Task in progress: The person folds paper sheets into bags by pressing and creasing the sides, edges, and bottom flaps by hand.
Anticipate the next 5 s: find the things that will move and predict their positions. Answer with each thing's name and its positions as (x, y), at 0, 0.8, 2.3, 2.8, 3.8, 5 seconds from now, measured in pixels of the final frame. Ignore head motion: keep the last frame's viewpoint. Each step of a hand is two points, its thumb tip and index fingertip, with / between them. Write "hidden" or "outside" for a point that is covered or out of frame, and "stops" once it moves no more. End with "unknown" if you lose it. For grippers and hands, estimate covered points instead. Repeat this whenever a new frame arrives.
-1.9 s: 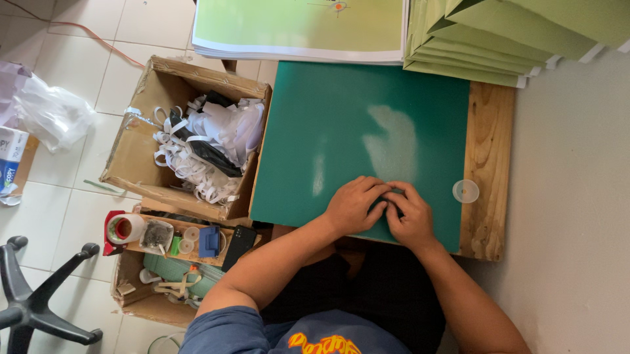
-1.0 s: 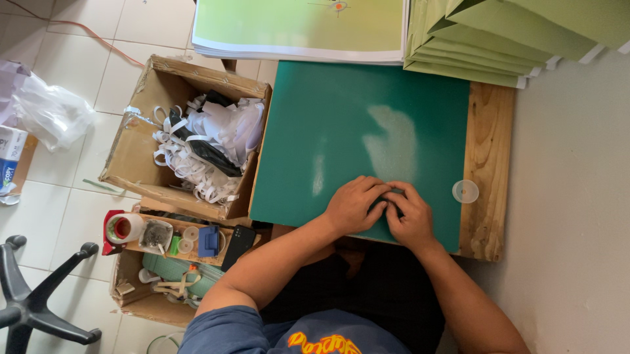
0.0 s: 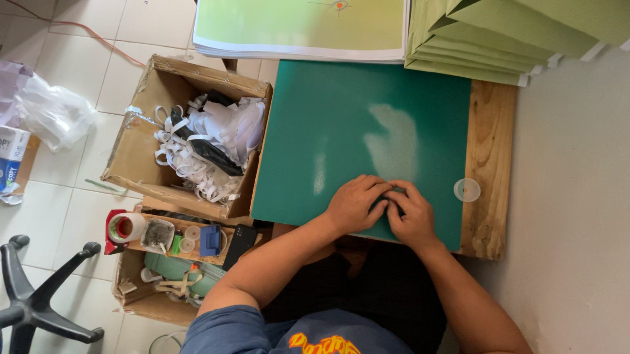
left hand: (385, 203)/(390, 186) (386, 204)/(391, 186) (387, 204)/(390, 186) (389, 205)/(389, 186) (384, 198)/(386, 172) (380, 200)/(376, 176)

